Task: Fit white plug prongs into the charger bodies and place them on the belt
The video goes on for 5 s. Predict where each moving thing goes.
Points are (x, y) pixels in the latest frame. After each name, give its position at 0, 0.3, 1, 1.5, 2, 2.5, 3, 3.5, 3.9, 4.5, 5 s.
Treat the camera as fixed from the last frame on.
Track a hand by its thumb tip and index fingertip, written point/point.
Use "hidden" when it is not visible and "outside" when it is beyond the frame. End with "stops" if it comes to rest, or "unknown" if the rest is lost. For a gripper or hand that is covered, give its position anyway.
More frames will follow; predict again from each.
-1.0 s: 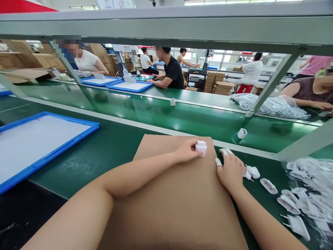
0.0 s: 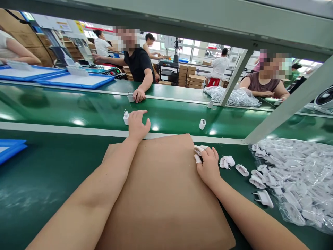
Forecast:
white charger body: (202, 124) (202, 124) (202, 124) (202, 124) (193, 129) (181, 169) (177, 170) (178, 170) (175, 172) (177, 174) (178, 152)
white plug prong cap: (200, 151) (199, 152) (197, 155) (198, 159) (206, 155) (191, 162) (174, 167) (177, 167) (174, 170) (180, 171) (178, 144)
left hand: (149, 120)/(147, 112) (150, 123)/(151, 121) (156, 129)/(155, 125) (173, 126)/(170, 120) (179, 128)/(179, 126) (187, 170)/(185, 156) (190, 172)/(186, 169) (189, 172)/(187, 168) (189, 172)/(187, 169) (189, 172)/(188, 167) (182, 148)/(180, 144)
right hand: (200, 156)/(195, 149) (201, 157)/(195, 151) (195, 158)/(191, 150) (194, 161)/(187, 151) (196, 155)/(196, 145) (194, 156)/(193, 150) (188, 162)/(185, 156) (191, 158)/(191, 154) (189, 164)/(184, 159) (190, 162)/(187, 159) (193, 157)/(197, 145)

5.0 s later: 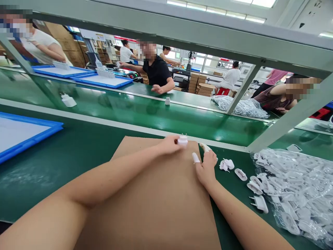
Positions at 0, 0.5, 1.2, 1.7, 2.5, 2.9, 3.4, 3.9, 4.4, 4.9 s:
white charger body: (183, 142) (154, 117) (109, 107) stops
white plug prong cap: (183, 138) (153, 114) (107, 103) stops
left hand: (186, 147)/(184, 143) (156, 124)/(150, 119) (177, 136)/(177, 132) (177, 135)/(175, 130) (177, 135)/(175, 130) (177, 135)/(175, 129) (177, 135)/(175, 129) (177, 135)/(175, 129) (176, 134)/(174, 128) (173, 135)/(174, 128)
right hand: (195, 155)/(200, 145) (193, 158)/(198, 151) (193, 160)/(188, 155) (193, 160)/(187, 156) (192, 160)/(187, 156) (192, 160)/(187, 156) (192, 159)/(187, 156) (192, 160)/(187, 156) (192, 160)/(186, 156) (196, 163)/(191, 152)

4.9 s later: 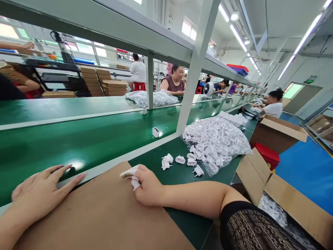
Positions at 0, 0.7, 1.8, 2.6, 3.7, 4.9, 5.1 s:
white charger body: (156, 132) (156, 132) (122, 141) (79, 235) (70, 243) outside outside
white plug prong cap: (135, 178) (129, 181) (124, 190) (112, 195) (106, 206) (116, 196) (117, 201)
left hand: (76, 173)/(74, 161) (78, 170)/(70, 166) (128, 140)/(122, 139) (122, 210)/(114, 210) (120, 211)/(112, 212) (119, 220)/(118, 206) (121, 219)/(118, 207)
right hand: (133, 185)/(118, 180) (123, 190)/(119, 183) (117, 194)/(118, 189) (116, 192)/(114, 186) (121, 196)/(110, 203) (122, 192)/(109, 200) (122, 194)/(116, 198)

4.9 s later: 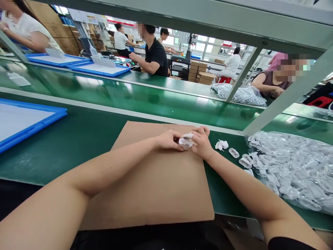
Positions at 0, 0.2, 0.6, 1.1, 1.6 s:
white charger body: (183, 143) (183, 145) (183, 143) (182, 140) (189, 123)
white plug prong cap: (186, 140) (185, 143) (185, 140) (184, 137) (190, 119)
left hand: (183, 151)/(184, 146) (184, 151)/(184, 147) (187, 151)/(184, 146) (185, 144)/(183, 140) (193, 127)/(190, 125)
right hand: (189, 141)/(183, 139) (189, 142)/(186, 141) (191, 143)/(184, 139) (184, 140)/(189, 136) (193, 136)/(195, 132)

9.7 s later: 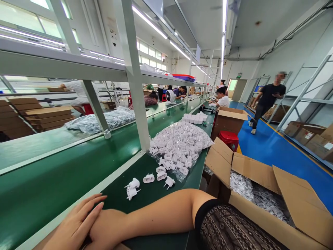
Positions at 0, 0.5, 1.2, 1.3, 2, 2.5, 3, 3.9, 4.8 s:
right hand: outside/(76, 246) outside/(73, 241) outside/(74, 241) outside/(75, 242) outside/(74, 242) (80, 249)/(68, 242) (83, 242)/(65, 244) stops

